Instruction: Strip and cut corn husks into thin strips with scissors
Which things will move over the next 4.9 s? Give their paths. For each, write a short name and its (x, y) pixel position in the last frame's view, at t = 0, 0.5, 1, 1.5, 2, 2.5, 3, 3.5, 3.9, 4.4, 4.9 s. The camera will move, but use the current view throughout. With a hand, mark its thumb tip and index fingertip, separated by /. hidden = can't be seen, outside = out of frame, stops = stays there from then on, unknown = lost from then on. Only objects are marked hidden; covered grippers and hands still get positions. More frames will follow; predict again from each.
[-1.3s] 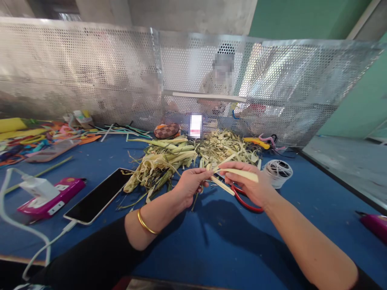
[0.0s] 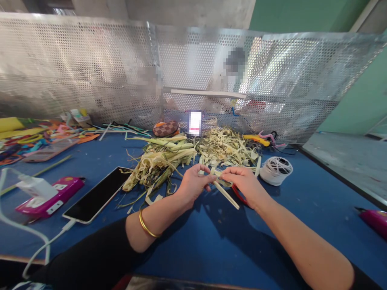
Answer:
woven pale corn husk strips: (214, 176) (216, 178) (218, 181) (226, 190) (227, 197) (228, 197) (218, 180) (212, 177) (210, 174) (210, 175) (208, 170)
left hand: (218, 177)/(210, 174) (218, 180)/(212, 177) (221, 183)/(218, 183) (227, 195)/(228, 202) (232, 206)/(225, 212) (236, 202)/(233, 207) (225, 179)/(222, 187) (218, 172)/(215, 181) (221, 177)/(215, 180) (213, 172)/(214, 173) (211, 167)/(213, 172)
right hand: (220, 176)/(220, 180) (221, 176)/(222, 181) (217, 177)/(215, 174) (220, 173)/(227, 180) (225, 164)/(227, 170) (222, 166)/(223, 170) (224, 176)/(228, 186) (221, 181)/(215, 179) (214, 187)/(212, 189) (210, 201)/(206, 203) (220, 175)/(219, 172)

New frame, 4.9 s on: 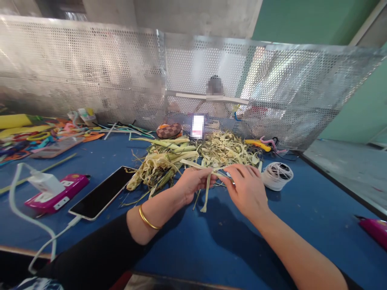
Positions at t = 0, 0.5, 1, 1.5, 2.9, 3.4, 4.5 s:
woven pale corn husk strips: (211, 172) (212, 176) (220, 183) (220, 189) (219, 187) (213, 175) (213, 176)
left hand: (214, 170)/(215, 174) (218, 173)/(215, 176) (225, 185)/(219, 191) (229, 189)/(220, 199) (224, 186)/(221, 192) (218, 175)/(218, 178) (218, 173)/(214, 178)
right hand: (222, 178)/(221, 175) (218, 178)/(221, 192) (226, 171)/(230, 182) (224, 175)/(223, 180) (224, 179)/(229, 188) (226, 187)/(215, 182) (220, 180)/(223, 188)

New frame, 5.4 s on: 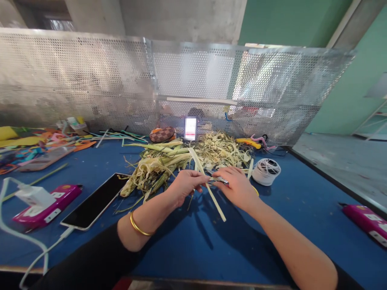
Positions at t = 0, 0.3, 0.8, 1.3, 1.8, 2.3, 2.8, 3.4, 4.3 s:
woven pale corn husk strips: (207, 180) (206, 182) (216, 194) (206, 177) (206, 178) (214, 191) (203, 181) (200, 178) (213, 181)
left hand: (212, 177)/(208, 185) (211, 179)/(208, 187) (220, 200)/(216, 209) (209, 174)/(210, 182) (209, 175)/(208, 180) (219, 191)/(215, 207) (203, 174)/(211, 178) (205, 174)/(207, 175) (215, 184)/(216, 183)
right hand: (215, 180)/(213, 178) (215, 182)/(218, 190) (212, 182)/(218, 190) (216, 178)/(221, 187) (215, 184)/(220, 191) (219, 179)/(221, 185) (210, 189)/(208, 193) (204, 195)/(199, 192) (216, 178)/(220, 185)

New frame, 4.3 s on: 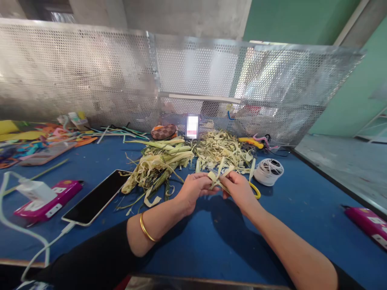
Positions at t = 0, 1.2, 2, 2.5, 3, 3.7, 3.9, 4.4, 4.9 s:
woven pale corn husk strips: (215, 180) (217, 179) (212, 177) (215, 178) (213, 179) (217, 183) (217, 186) (227, 205) (225, 200)
left hand: (218, 183)/(218, 182) (220, 184)/(220, 188) (214, 181)/(211, 180) (217, 184)/(215, 184) (217, 182)/(212, 182) (216, 189)/(219, 189) (216, 191)/(219, 191) (227, 211)/(225, 213) (228, 200)/(225, 209)
right hand: (218, 177)/(222, 184) (220, 177)/(227, 186) (224, 182)/(220, 180) (225, 172)/(223, 175) (221, 181)/(227, 190) (220, 183)/(223, 182) (218, 186)/(216, 183) (221, 176)/(227, 185) (223, 171)/(225, 181)

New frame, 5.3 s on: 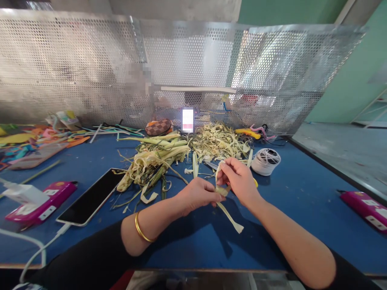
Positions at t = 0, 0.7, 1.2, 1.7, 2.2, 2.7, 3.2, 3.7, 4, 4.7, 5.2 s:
woven pale corn husk strips: (221, 192) (216, 185) (205, 170) (205, 172) (204, 171) (204, 169) (205, 169) (213, 178) (216, 187) (219, 192) (211, 178)
left hand: (227, 199)/(218, 206) (223, 192)/(213, 198) (214, 173)/(206, 179) (210, 167)/(208, 171) (207, 168)/(206, 168) (210, 166)/(204, 174) (210, 164)/(208, 174) (220, 179)/(216, 188) (222, 184)/(218, 196) (221, 199)/(217, 212) (215, 169)/(220, 185)
right hand: (219, 163)/(221, 171) (218, 170)/(218, 171) (203, 191)/(198, 191) (206, 187)/(200, 187) (201, 203)/(193, 200) (212, 174)/(214, 182) (217, 170)/(217, 185) (215, 167)/(220, 177) (218, 166)/(218, 162) (213, 173)/(221, 185) (226, 156)/(224, 159)

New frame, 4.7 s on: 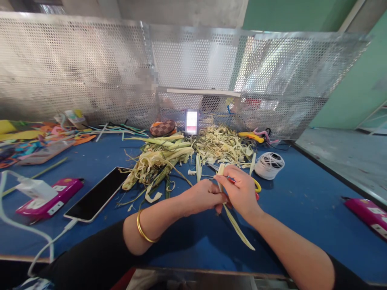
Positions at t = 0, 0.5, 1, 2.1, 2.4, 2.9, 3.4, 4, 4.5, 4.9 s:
woven pale corn husk strips: (223, 193) (216, 179) (221, 184) (210, 172) (208, 169) (209, 169) (206, 167) (210, 177) (208, 169) (209, 170)
left hand: (226, 201)/(221, 213) (220, 171)/(224, 187) (227, 185)/(225, 194) (217, 171)/(213, 172) (214, 166)/(211, 169) (215, 168)/(210, 174) (213, 165)/(210, 173) (219, 178)/(212, 187) (213, 164)/(212, 172) (213, 167)/(210, 173)
right hand: (217, 174)/(225, 186) (231, 158)/(228, 162) (222, 168)/(222, 170) (210, 183)/(216, 196) (218, 177)/(216, 179) (215, 178)/(218, 192) (216, 180)/(214, 188) (223, 172)/(222, 179) (224, 167)/(223, 170) (221, 176)/(223, 185)

